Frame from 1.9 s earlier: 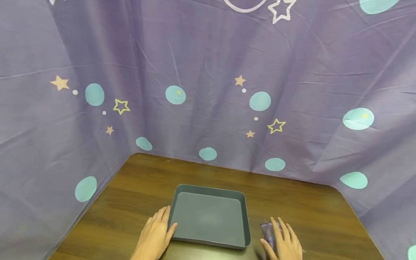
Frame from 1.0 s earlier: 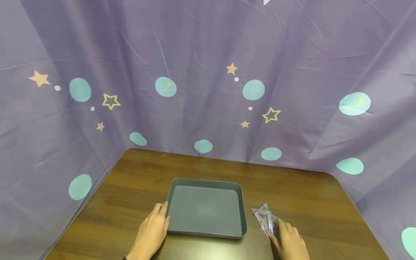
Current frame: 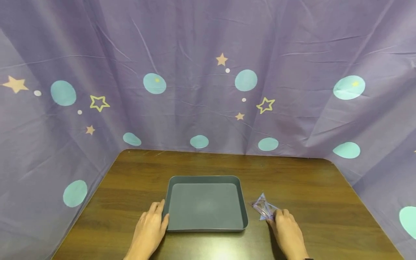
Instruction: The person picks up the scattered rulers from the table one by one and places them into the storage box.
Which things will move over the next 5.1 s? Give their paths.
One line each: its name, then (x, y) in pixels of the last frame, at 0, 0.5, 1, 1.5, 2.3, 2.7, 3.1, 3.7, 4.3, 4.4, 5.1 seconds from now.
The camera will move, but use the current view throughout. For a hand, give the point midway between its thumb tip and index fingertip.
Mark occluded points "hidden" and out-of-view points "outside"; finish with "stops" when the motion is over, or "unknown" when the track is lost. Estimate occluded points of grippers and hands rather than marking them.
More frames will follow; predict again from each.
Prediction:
purple transparent triangle ruler: (263, 208) (263, 208) (266, 207) (262, 204) (248, 196) (232, 196) (220, 197) (207, 202) (201, 205) (201, 205) (195, 208)
left hand: (169, 211) (173, 208) (173, 209) (175, 207) (194, 198) (201, 194) (205, 195) (209, 200) (203, 203) (202, 204) (196, 211)
right hand: (277, 222) (277, 222) (279, 220) (275, 215) (261, 209) (247, 211) (237, 210) (227, 214) (222, 213) (221, 214) (215, 215)

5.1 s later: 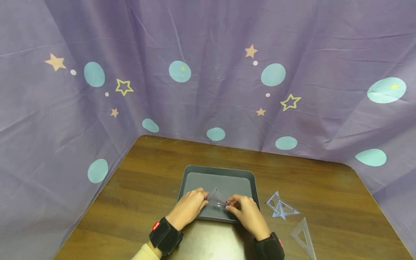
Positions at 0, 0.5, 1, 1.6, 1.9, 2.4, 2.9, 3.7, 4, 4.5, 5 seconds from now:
purple transparent triangle ruler: (216, 199) (213, 197) (212, 197) (217, 199) (222, 206) stops
blue transparent triangle ruler: (276, 204) (276, 204) (276, 204) (276, 204) (276, 204) (276, 204) (276, 199) (272, 196) (272, 195) (271, 193) (264, 195)
left hand: (211, 202) (209, 204) (209, 202) (216, 197) (229, 196) (254, 210) (262, 217) (258, 220) (256, 219) (255, 211) (260, 192)
right hand: (230, 208) (229, 208) (229, 207) (235, 201) (247, 200) (274, 203) (278, 202) (278, 202) (285, 204) (284, 196) (276, 197)

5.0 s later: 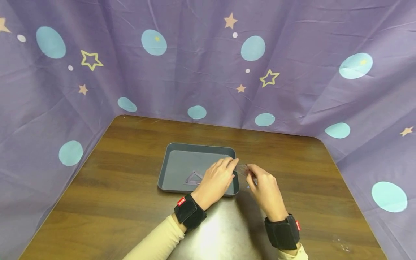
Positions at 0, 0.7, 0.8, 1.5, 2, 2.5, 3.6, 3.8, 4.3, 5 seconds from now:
blue transparent triangle ruler: (242, 170) (229, 171) (224, 171) (207, 175) (203, 178) (202, 178) (210, 180) stops
blue transparent triangle ruler: (258, 183) (258, 183) (258, 183) (258, 183) (258, 183) (258, 183) (258, 183) (258, 183) (258, 183) (272, 179)
left hand: (239, 169) (224, 171) (221, 170) (205, 175) (201, 179) (200, 179) (211, 174) (220, 176) (241, 182) (262, 191)
right hand: (253, 172) (239, 170) (235, 170) (219, 174) (214, 177) (212, 176) (225, 173) (234, 171) (255, 172) (266, 181)

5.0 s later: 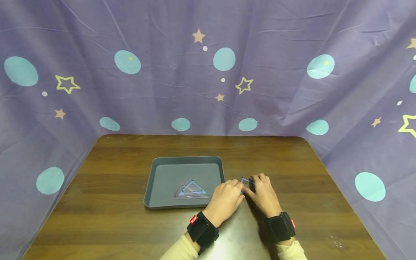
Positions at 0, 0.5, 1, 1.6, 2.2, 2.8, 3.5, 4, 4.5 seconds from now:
blue transparent triangle ruler: (246, 183) (246, 183) (246, 184) (251, 182) (252, 183) (241, 179) (218, 177) (199, 179) (189, 182)
left hand: (247, 195) (250, 198) (246, 196) (244, 192) (247, 189) (243, 180) (221, 177) (206, 177) (199, 180)
right hand: (252, 185) (252, 187) (252, 188) (251, 188) (252, 188) (245, 182) (232, 177) (219, 178) (211, 181)

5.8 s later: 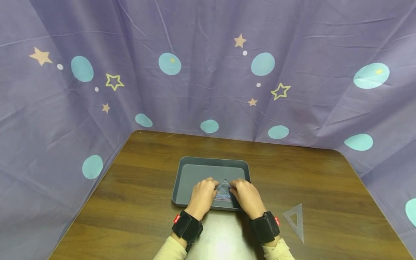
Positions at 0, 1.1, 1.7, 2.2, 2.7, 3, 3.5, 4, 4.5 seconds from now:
blue transparent triangle ruler: (224, 187) (237, 189) stops
left hand: (222, 190) (243, 186) (277, 199) (283, 208) (287, 212) (288, 213) (293, 220) (290, 223) (290, 221)
right hand: (235, 191) (250, 185) (279, 193) (290, 199) (294, 201) (295, 203) (298, 207) stops

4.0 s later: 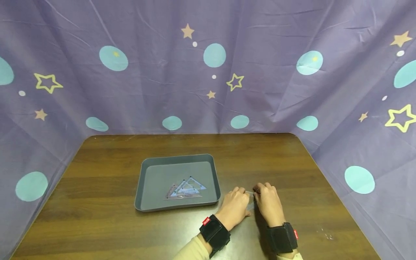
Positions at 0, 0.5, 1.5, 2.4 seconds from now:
large clear triangle ruler: (252, 199) (252, 200) (250, 197) (235, 187)
left hand: (253, 208) (253, 206) (251, 201) (236, 182)
right hand: (259, 193) (259, 195) (258, 200) (247, 188)

